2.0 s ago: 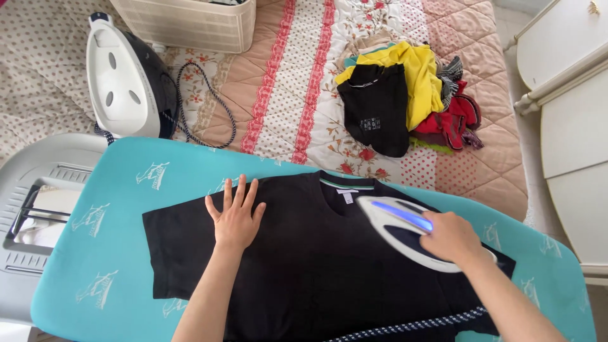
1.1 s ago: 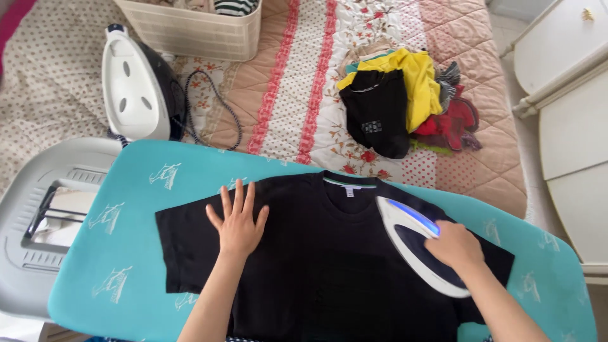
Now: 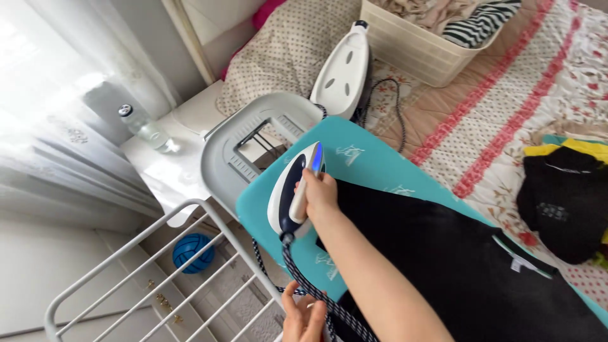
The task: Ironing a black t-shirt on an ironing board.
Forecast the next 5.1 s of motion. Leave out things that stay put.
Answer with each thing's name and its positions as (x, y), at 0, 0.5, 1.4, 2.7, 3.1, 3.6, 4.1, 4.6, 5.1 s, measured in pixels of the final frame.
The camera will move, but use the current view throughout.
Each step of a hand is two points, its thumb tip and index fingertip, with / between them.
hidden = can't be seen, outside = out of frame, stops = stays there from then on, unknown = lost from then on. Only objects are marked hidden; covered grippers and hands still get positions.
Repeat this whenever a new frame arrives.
white and navy steam iron: (297, 193) (291, 192) (291, 192) (368, 180) (501, 324) (409, 266) (399, 276) (410, 299) (420, 328)
black t-shirt with green collar trim: (456, 280) (463, 320) (503, 292) (486, 312) stops
left hand: (321, 302)/(298, 282) (364, 298)/(335, 264) (470, 225)/(457, 196) (326, 289)/(328, 279) (387, 239)/(375, 241) (367, 271)/(359, 251) (345, 286)/(344, 261) (352, 303)/(340, 292) (346, 310)/(336, 298)
right hand: (308, 172)/(309, 174) (486, 273)/(508, 269) (583, 310)/outside (377, 188)/(389, 176) (503, 327)/(514, 309) (415, 266)/(420, 263) (405, 281)/(412, 278) (417, 307)/(424, 302) outside/(438, 331)

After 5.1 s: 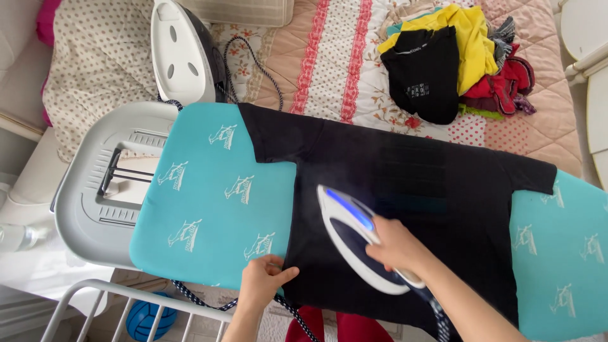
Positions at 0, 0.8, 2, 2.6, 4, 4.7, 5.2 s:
white and navy steam iron: (363, 240) (341, 243) (433, 310) (472, 252) (476, 251) (494, 234) (497, 222)
black t-shirt with green collar trim: (404, 219) (404, 219) (404, 219) (404, 219) (404, 219) (448, 196) (452, 191)
left hand: (294, 271)/(282, 266) (280, 262)/(273, 272) (275, 295)/(306, 216) (353, 198)/(347, 164) (461, 164)/(473, 154) (511, 180)/(514, 178) (512, 176)/(511, 177)
right hand: (372, 251)/(372, 237) (353, 242)/(353, 229) (458, 330)/(455, 313) (477, 240)/(481, 257) (477, 244)/(474, 250) (490, 229)/(478, 236) (496, 212)/(481, 220)

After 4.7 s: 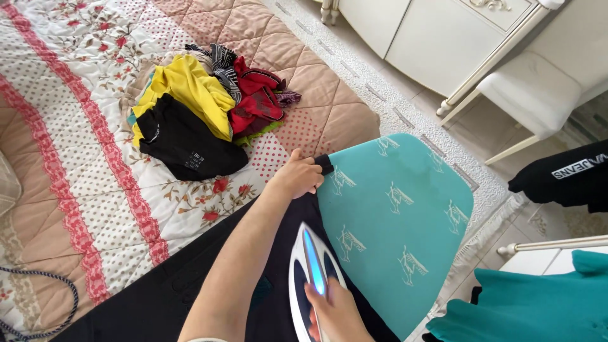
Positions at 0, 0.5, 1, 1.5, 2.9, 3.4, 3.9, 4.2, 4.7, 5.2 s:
white and navy steam iron: (315, 285) (309, 272) (360, 300) (400, 242) (402, 238) (402, 238) (402, 238) (393, 241) (352, 282) (346, 272)
black t-shirt with green collar trim: (252, 290) (249, 284) (247, 291) (241, 317) (228, 334) outside outside outside (226, 297) (239, 293)
left hand: (312, 187)/(313, 184) (309, 184)/(309, 186) (311, 209)/(317, 199) (324, 248)/(325, 248) outside outside unknown
right hand: (309, 285)/(309, 293) (300, 264)/(302, 273) (356, 309)/(364, 307) (391, 235)/(417, 232) (321, 208)/(329, 211) (343, 276)/(343, 271) (367, 302)/(382, 258) (389, 230)/(414, 213) (372, 295)/(377, 276) (338, 268)/(352, 279)

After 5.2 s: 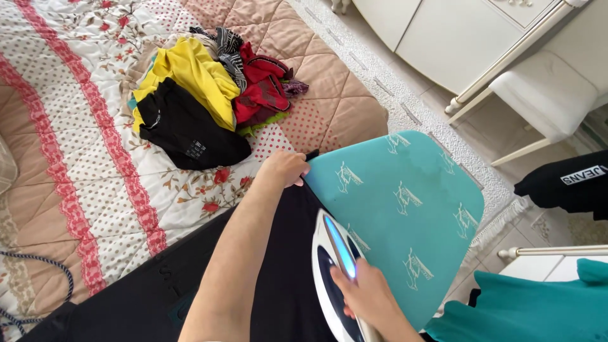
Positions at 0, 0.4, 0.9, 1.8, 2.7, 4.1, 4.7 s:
white and navy steam iron: (342, 276) (324, 265) (361, 258) (378, 210) (298, 293) outside outside
black t-shirt with green collar trim: (233, 290) (236, 285) (226, 300) (234, 298) (228, 321) stops
left hand: (298, 182)/(300, 176) (290, 175)/(300, 172) (207, 241)/(202, 222) (117, 318)/(72, 314) outside outside outside
right hand: (334, 272)/(347, 283) (317, 258)/(331, 268) (354, 242)/(363, 251) (261, 208)/(265, 173) (336, 269)/(335, 257) outside outside

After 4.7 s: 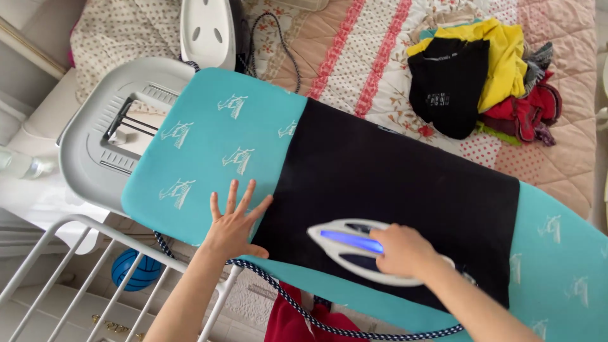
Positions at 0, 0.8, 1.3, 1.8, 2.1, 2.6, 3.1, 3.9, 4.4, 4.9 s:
white and navy steam iron: (374, 252) (428, 274) (450, 245) (493, 309) outside (502, 314) (494, 310) (490, 334) (449, 267) (447, 332)
left hand: (267, 259)/(269, 198) (289, 276)/(288, 205) (312, 264)/(348, 206) (356, 265)/(378, 223) (436, 279)/(456, 253) (520, 321)/(541, 281) (521, 319)/(514, 277) (367, 268)/(363, 224) (316, 232)/(311, 199) (304, 230)/(296, 198)
right hand: (381, 259)/(372, 245) (440, 284)/(430, 271) (450, 240)/(449, 238) (496, 298)/(491, 305) outside outside/(527, 336) (528, 320)/(521, 323) (501, 330)/(499, 333) (469, 285)/(466, 264) outside/(467, 337)

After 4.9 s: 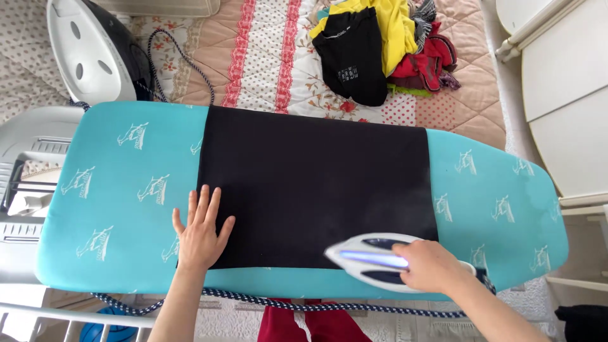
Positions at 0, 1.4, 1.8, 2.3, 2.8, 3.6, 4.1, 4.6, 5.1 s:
white and navy steam iron: (391, 263) (121, 196) stops
black t-shirt with green collar trim: (315, 192) (315, 192) (315, 190) (344, 202) (355, 198) (349, 206) (349, 206) (349, 206) (348, 198)
left hand: (231, 220)/(213, 191) (171, 280)/(169, 245) (230, 236)/(206, 226) (234, 244)/(232, 232) unknown
right hand: (410, 270)/(405, 261) (188, 173)/(200, 152) (416, 226)/(438, 224) (462, 269)/(467, 268) (472, 272)/(491, 272) (399, 213)/(413, 184) (390, 218)/(408, 189) (420, 169)/(434, 148) (442, 144)/(444, 139)

